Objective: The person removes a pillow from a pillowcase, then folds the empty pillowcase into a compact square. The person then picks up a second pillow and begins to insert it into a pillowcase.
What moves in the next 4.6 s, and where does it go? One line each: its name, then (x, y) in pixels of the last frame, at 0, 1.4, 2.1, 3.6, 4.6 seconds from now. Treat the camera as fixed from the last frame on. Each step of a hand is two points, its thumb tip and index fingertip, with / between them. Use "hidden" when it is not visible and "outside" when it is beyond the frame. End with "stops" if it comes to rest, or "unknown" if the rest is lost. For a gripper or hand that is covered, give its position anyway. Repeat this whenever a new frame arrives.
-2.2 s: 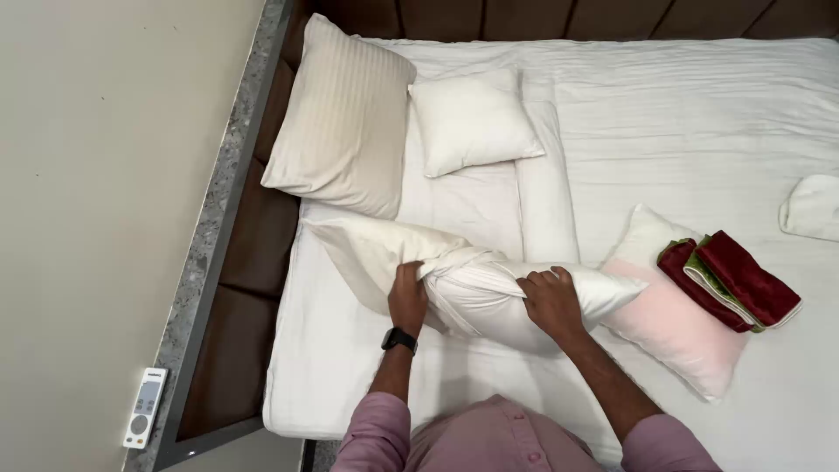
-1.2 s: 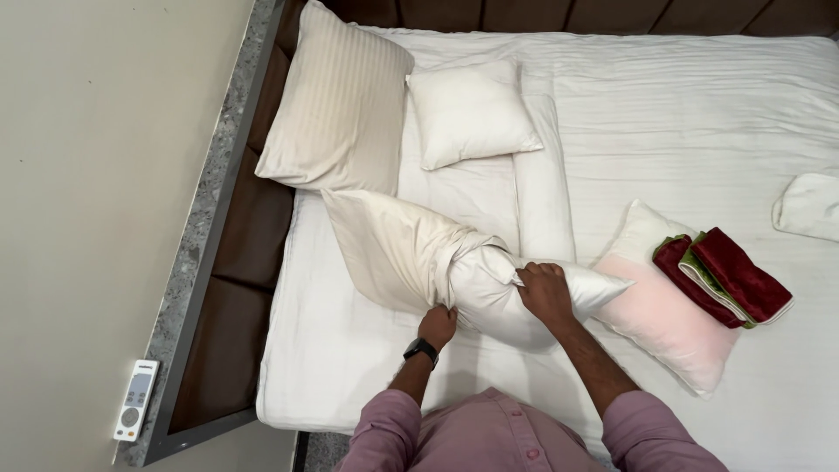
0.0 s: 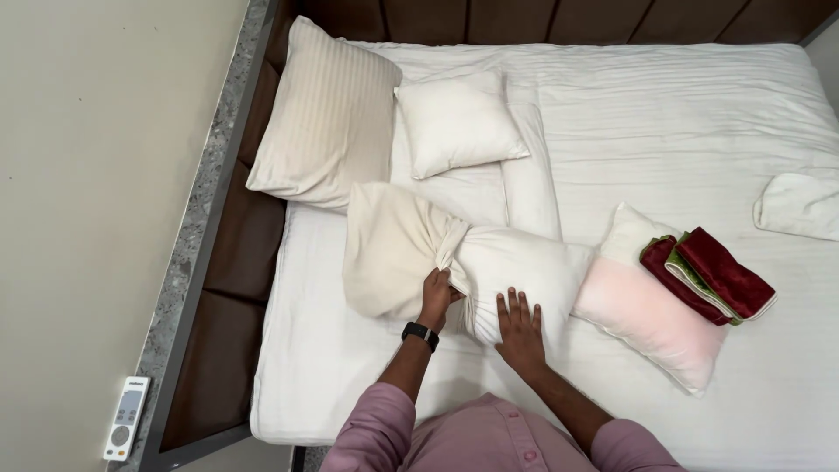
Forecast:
long white pillow: (505, 278) (486, 266) (483, 277) (477, 274) (487, 281)
cream pillowcase: (397, 252) (380, 304) (371, 288) (367, 289) (373, 278)
left hand: (446, 268)/(454, 272) (479, 293)/(451, 262) (460, 285)/(460, 271) (443, 279)/(429, 280) (424, 272)/(414, 262)
right hand: (500, 345)/(500, 296) (503, 290)/(500, 286) (499, 270)/(501, 266) (482, 287)/(477, 274) (504, 270)/(503, 261)

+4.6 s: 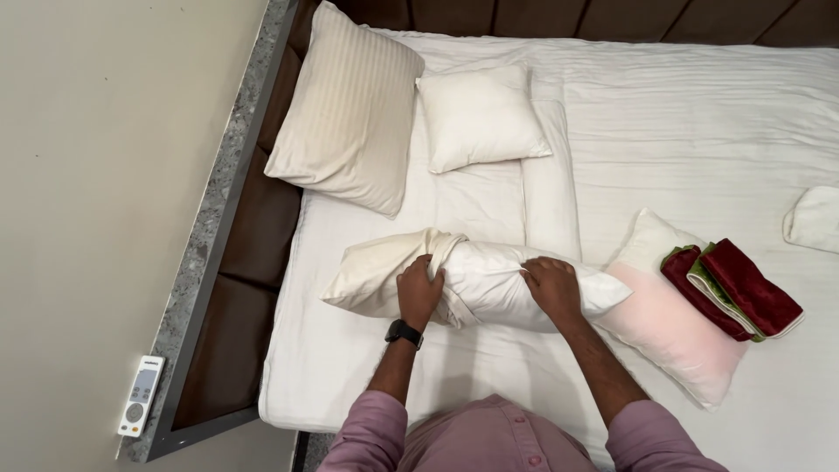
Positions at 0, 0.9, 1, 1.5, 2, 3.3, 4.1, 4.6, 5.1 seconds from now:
long white pillow: (505, 283) (509, 281) (509, 282) (511, 281) (511, 283) (512, 276) (515, 276) (523, 262) (526, 269)
cream pillowcase: (389, 273) (403, 268) (403, 268) (394, 264) (397, 266) (383, 238) (401, 243) (405, 225) (402, 307)
left hand: (442, 270)/(432, 259) (366, 259)/(341, 251) (358, 256)/(347, 256) (295, 248)/(297, 254) (348, 251)/(309, 246) (413, 261)/(408, 250) (449, 297)/(444, 304) (447, 273)/(454, 273) (453, 251)/(451, 254)
right hand: (522, 273)/(522, 264) (484, 284)/(481, 261) (485, 282)/(481, 264) (490, 279)/(486, 271) (491, 278)/(486, 270) (507, 260)/(504, 254) (512, 263)/(509, 257) (503, 294)/(499, 268) (513, 344)/(500, 303)

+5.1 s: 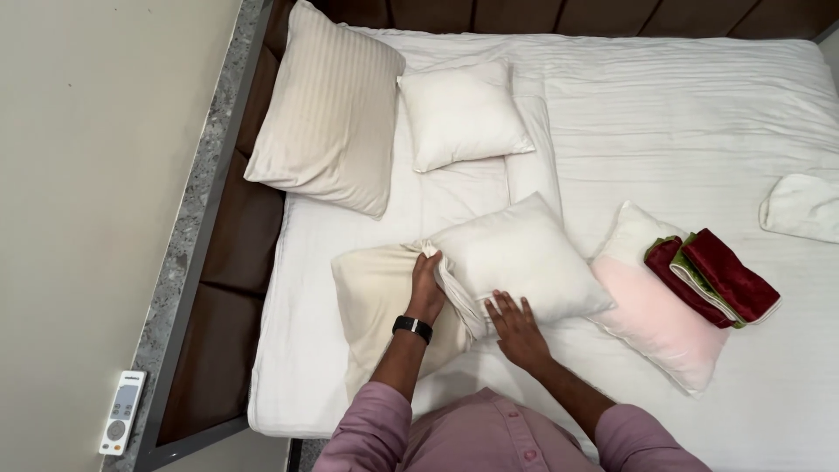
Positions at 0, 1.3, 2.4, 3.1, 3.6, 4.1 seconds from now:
long white pillow: (511, 265) (497, 263) (487, 264) (485, 271) stops
cream pillowcase: (389, 308) (385, 297) (362, 286) (368, 287) (367, 285) (364, 278)
left hand: (438, 250)/(436, 254) (465, 311)/(457, 305) (410, 266)/(417, 267) (439, 307)/(426, 301) (434, 291)/(426, 292) (410, 291)/(402, 287)
right hand: (502, 340)/(488, 300) (502, 285)/(507, 284) (485, 290)/(487, 291) (482, 284)/(479, 282) (472, 311)/(467, 278) (482, 294)/(479, 287)

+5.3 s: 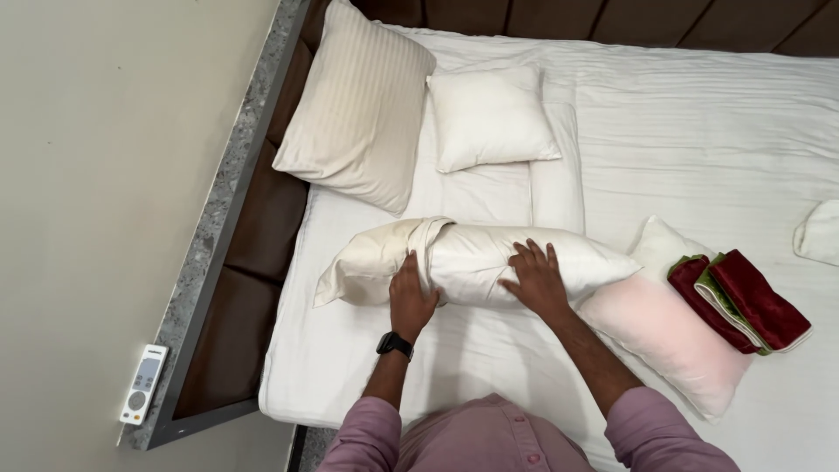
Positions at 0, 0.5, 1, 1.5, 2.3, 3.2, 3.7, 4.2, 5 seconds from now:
long white pillow: (511, 266) (508, 268) (514, 279) (518, 292) (505, 294) (513, 290) (510, 289) (508, 290) (515, 289)
cream pillowcase: (380, 260) (382, 264) (376, 273) (392, 272) (371, 282) (388, 270) (384, 269) stops
left hand: (440, 289)/(414, 251) (413, 286)/(410, 261) (407, 275)/(414, 257) (447, 273)/(435, 264) (397, 265)/(388, 261) (426, 284)/(389, 261) (403, 286)/(389, 255) (381, 290)/(380, 276) (413, 297)/(382, 301)
right hand: (503, 283)/(512, 265) (513, 289)/(512, 278) (531, 284)/(531, 278) (512, 306)/(519, 272) (502, 303)/(503, 275) (509, 293)/(514, 265) stops

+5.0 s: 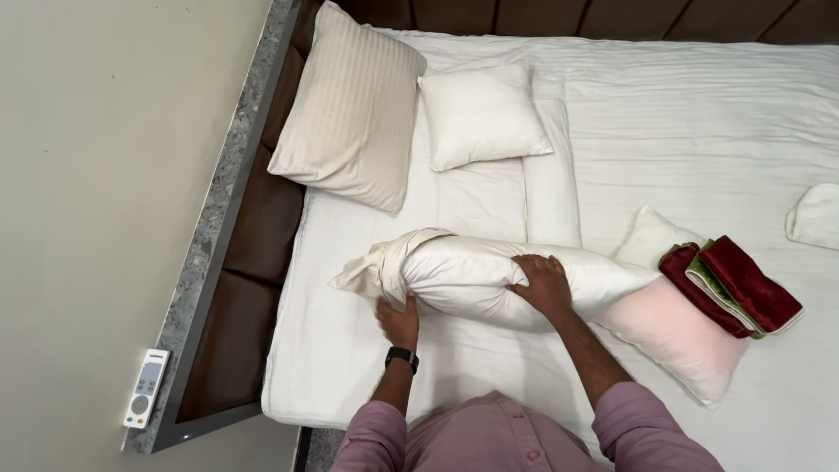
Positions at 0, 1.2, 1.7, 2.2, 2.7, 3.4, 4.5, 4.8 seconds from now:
long white pillow: (514, 282) (513, 279) (515, 299) (511, 312) (515, 312) (524, 300) (527, 274) (526, 273)
cream pillowcase: (380, 269) (378, 261) (379, 260) (389, 268) (395, 274) (386, 297) (393, 286) (387, 280)
left hand: (412, 292)/(381, 297) (401, 284)/(394, 276) (400, 278)/(401, 269) (417, 281)/(412, 282) (425, 327)/(421, 330) (416, 282)/(420, 284) (452, 289)/(440, 281) (436, 276)/(434, 279)
right hand: (507, 285)/(513, 257) (521, 280)/(516, 268) (533, 267)/(532, 259) (524, 297)/(520, 272) (504, 315)/(501, 279) (482, 321)/(480, 286) (500, 279)/(497, 246) (486, 306)/(483, 261)

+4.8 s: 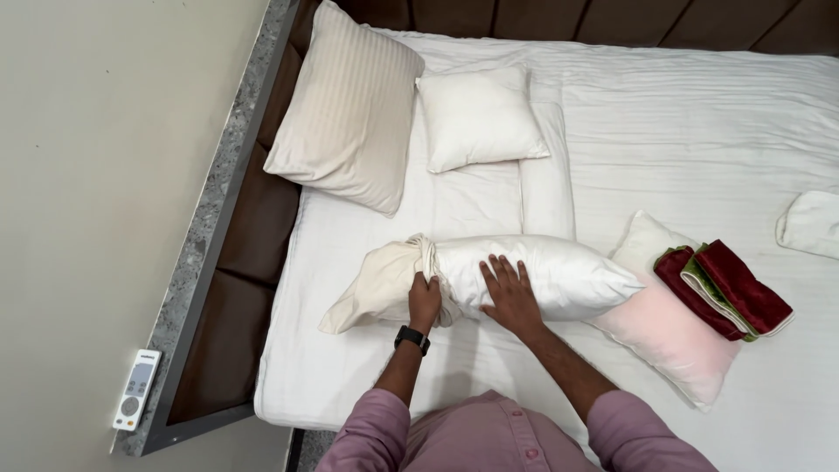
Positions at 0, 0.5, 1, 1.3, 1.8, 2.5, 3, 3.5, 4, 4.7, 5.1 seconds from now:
long white pillow: (524, 275) (518, 268) (514, 267) (511, 266) (513, 267) (512, 262) (499, 243) (484, 231) (512, 236) (513, 235) (506, 229)
cream pillowcase: (384, 282) (376, 276) (368, 274) (364, 274) (370, 271) (377, 267) (378, 275) (362, 215) (397, 221) (400, 216) (409, 213)
left hand: (434, 278)/(432, 281) (415, 269)/(408, 272) (388, 272)/(383, 276) (377, 274)/(371, 278) (402, 273)/(371, 275) (387, 276)/(380, 277) (377, 242)/(374, 239) (464, 216)/(455, 203) (516, 236)/(508, 222) (496, 234)/(487, 224) (422, 228)/(419, 216)
right hand: (483, 308)/(481, 264) (489, 281)/(487, 244) (491, 280)/(491, 243) (491, 280)/(490, 242) (491, 281)/(492, 242) (497, 269)/(503, 230) (505, 240)/(509, 211) (493, 247)/(499, 208) (510, 258)/(515, 208) (545, 237)/(554, 222) (561, 228)/(574, 217)

